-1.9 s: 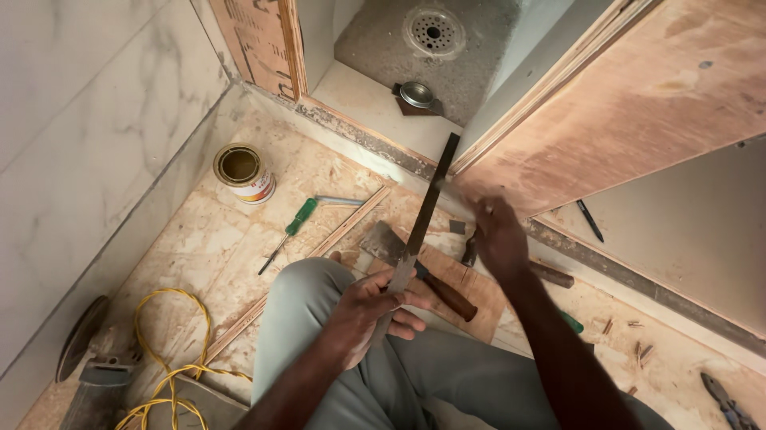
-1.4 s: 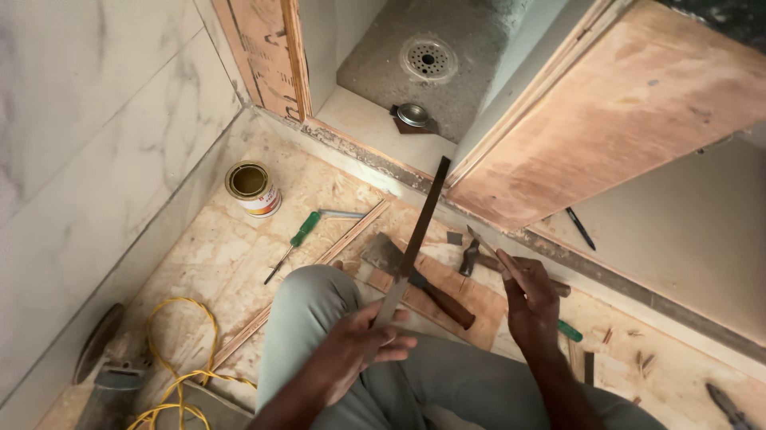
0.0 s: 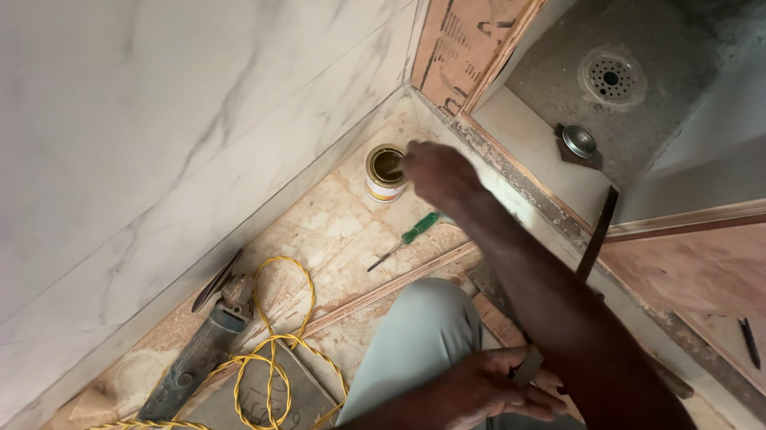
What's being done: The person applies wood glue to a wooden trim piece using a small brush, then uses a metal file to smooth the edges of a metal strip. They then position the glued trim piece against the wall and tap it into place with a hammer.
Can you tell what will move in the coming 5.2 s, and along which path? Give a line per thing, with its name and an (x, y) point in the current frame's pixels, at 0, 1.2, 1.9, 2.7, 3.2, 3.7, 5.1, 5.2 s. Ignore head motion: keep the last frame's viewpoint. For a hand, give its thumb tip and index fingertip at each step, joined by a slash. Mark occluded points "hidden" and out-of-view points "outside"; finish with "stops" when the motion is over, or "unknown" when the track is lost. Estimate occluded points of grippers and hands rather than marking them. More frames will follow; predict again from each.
short dark laminate strip: (583, 272) (620, 311) (604, 304) (612, 310) (604, 307) (607, 314) (628, 306) (624, 301)
small flat glue spreader strip: (401, 165) (630, 338) (580, 341) (600, 339) (582, 333) (615, 302) (568, 401) (576, 384)
left hand: (531, 395)/(553, 376) (535, 362)/(538, 343) (524, 355)/(533, 337) (531, 364)/(544, 342) (530, 358)/(534, 337) (534, 360)/(536, 341) (487, 303)/(544, 346) (487, 302)/(544, 345)
right hand: (421, 171)/(414, 168) (656, 386)/(659, 352) (609, 385)/(602, 355) (617, 364)/(604, 337) (599, 366)/(598, 337) (636, 339)/(631, 309) outside/(594, 392) (610, 426)/(601, 391)

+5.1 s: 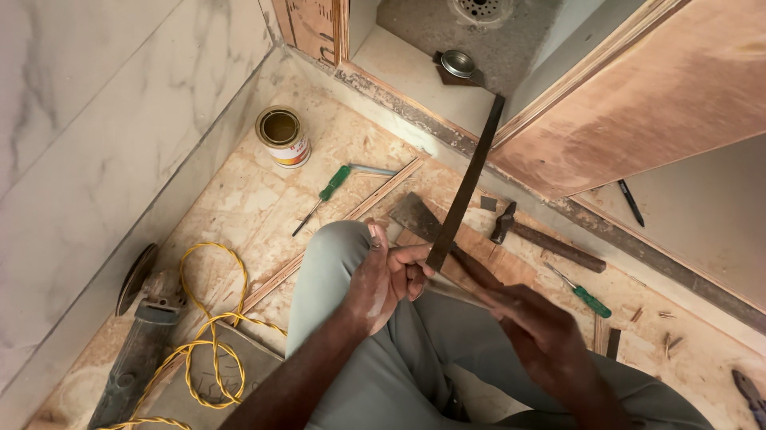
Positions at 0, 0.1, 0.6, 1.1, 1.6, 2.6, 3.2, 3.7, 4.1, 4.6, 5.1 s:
short dark laminate strip: (468, 185) (465, 181) (475, 181) (440, 150) (435, 126) (439, 75) (449, 13) (416, 23) stops
small flat glue spreader strip: (461, 294) (465, 277) (455, 296) (525, 259) (527, 262) (515, 267) (509, 265) (521, 206) (311, 133) (349, 85) (341, 80)
left hand: (368, 230)/(437, 254) (368, 229)/(437, 253) (382, 230)/(439, 251) (348, 179)/(379, 204) (374, 182)/(365, 177) (352, 154)/(343, 137) (375, 72)/(371, 55) (475, 277)/(481, 271) (479, 264)/(476, 266) (393, 193)/(391, 197) (312, 153)/(308, 159)
right hand: (496, 309)/(479, 277) (501, 302)/(484, 274) (495, 308)/(479, 279) (540, 286)/(533, 266) (538, 282)/(526, 273) (528, 283)/(521, 267) (526, 280)/(519, 271) (540, 226)/(528, 217) (327, 141)/(299, 116) (339, 82)/(337, 79) (326, 79)/(333, 70)

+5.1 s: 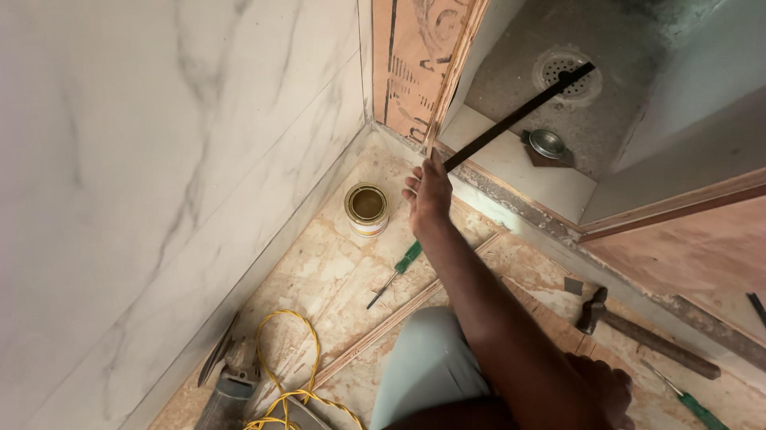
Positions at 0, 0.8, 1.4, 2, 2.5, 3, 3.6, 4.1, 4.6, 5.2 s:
small flat glue spreader strip: (430, 149) (423, 149) (356, 206) (405, 202) stops
left hand: (405, 231)/(400, 234) (407, 221)/(401, 226) (443, 245)/(437, 249) (512, 306)/(499, 307) (593, 284)/(559, 287) (506, 274)/(517, 264) (517, 271)/(493, 264) (570, 329)/(561, 314) outside outside
right hand: (427, 162)/(432, 151) (408, 160)/(424, 145) (378, 221)/(364, 193) (385, 224)/(382, 199) (705, 371)/(713, 358) (670, 359)/(687, 329) outside outside outside outside

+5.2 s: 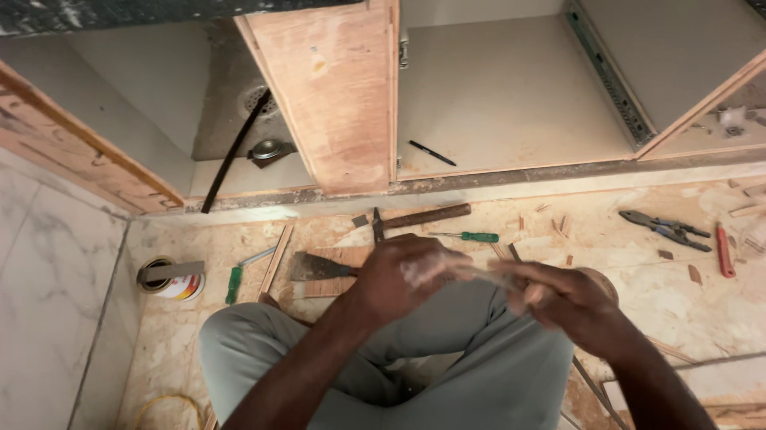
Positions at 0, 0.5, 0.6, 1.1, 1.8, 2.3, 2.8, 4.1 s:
long tan-backed trim strip: (527, 290) (505, 271) (506, 271) (512, 265) (476, 263) (466, 263) (491, 249) (349, 120)
left hand: (460, 274)/(465, 258) (420, 244)/(422, 254) (423, 248)/(418, 255) (401, 239)/(381, 209) (388, 236)/(363, 221) (376, 233)/(375, 228) (377, 231)/(375, 222) (362, 196)/(355, 189)
right hand: (524, 297)/(503, 265) (551, 293)/(545, 282) (548, 293)/(545, 281) (536, 287)/(532, 280) (524, 291)/(523, 280) (526, 290)/(533, 268) (635, 276)/(601, 255) (360, 73)/(364, 40)

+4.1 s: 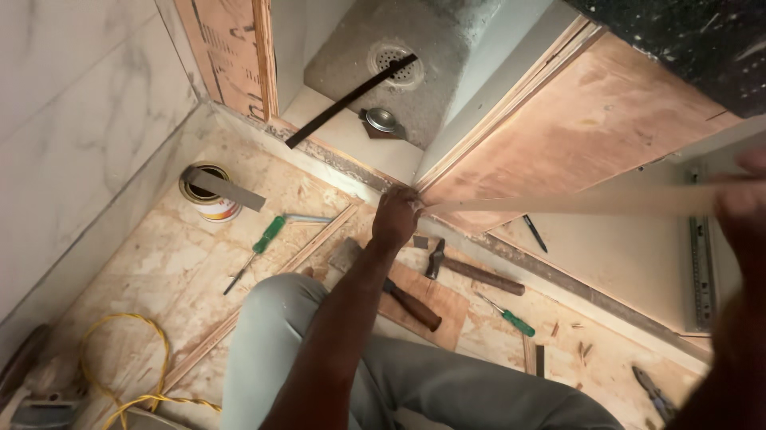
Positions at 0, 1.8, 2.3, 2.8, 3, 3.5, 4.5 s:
long tan-backed trim strip: (598, 201) (499, 112) (603, 27) (602, 17) (602, 18) (602, 19) (616, 119)
left hand: (420, 211)/(416, 201) (416, 156)/(409, 157) (589, 56)/(576, 44) (588, 44)/(583, 44) (593, 42)/(581, 45) (589, 40)/(580, 43) (586, 140)/(577, 131)

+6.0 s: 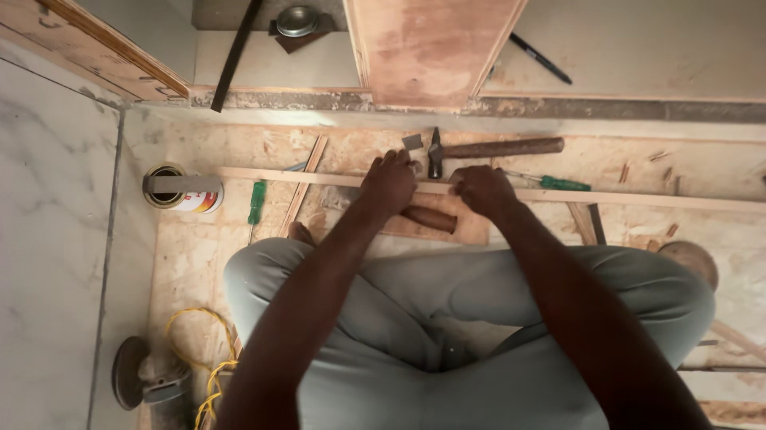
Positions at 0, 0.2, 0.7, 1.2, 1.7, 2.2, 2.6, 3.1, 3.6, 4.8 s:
long tan-backed trim strip: (503, 192) (509, 197) (504, 201) (469, 193) (470, 189) (475, 191) (468, 196) (468, 196) (468, 196) (239, 178)
wide chisel with wooden handle: (395, 209) (388, 207) (312, 156) (383, 173) (386, 174) (402, 166) (404, 167) (412, 174) (412, 169) (430, 197)
hammer with wooden handle: (491, 149) (491, 149) (491, 149) (491, 149) (491, 149) (491, 149) (498, 147) (566, 126) (520, 126) (472, 170)
left hand: (415, 192)/(410, 178) (422, 226)/(428, 205) (359, 140)/(322, 124) (414, 161)/(394, 156) (417, 163)/(397, 159) (435, 153)/(417, 148) (435, 154)/(418, 150) (442, 167)/(425, 161) (441, 164)/(425, 152) (225, 149)/(196, 138)
right hand: (453, 190)/(455, 185) (455, 185)/(452, 186) (443, 197)/(445, 194) (438, 199)/(447, 187) (440, 197)/(448, 188) (449, 190)/(460, 179) (492, 157)/(490, 139) (574, 164)/(597, 144) (537, 189)/(552, 196) (493, 197)/(476, 167)

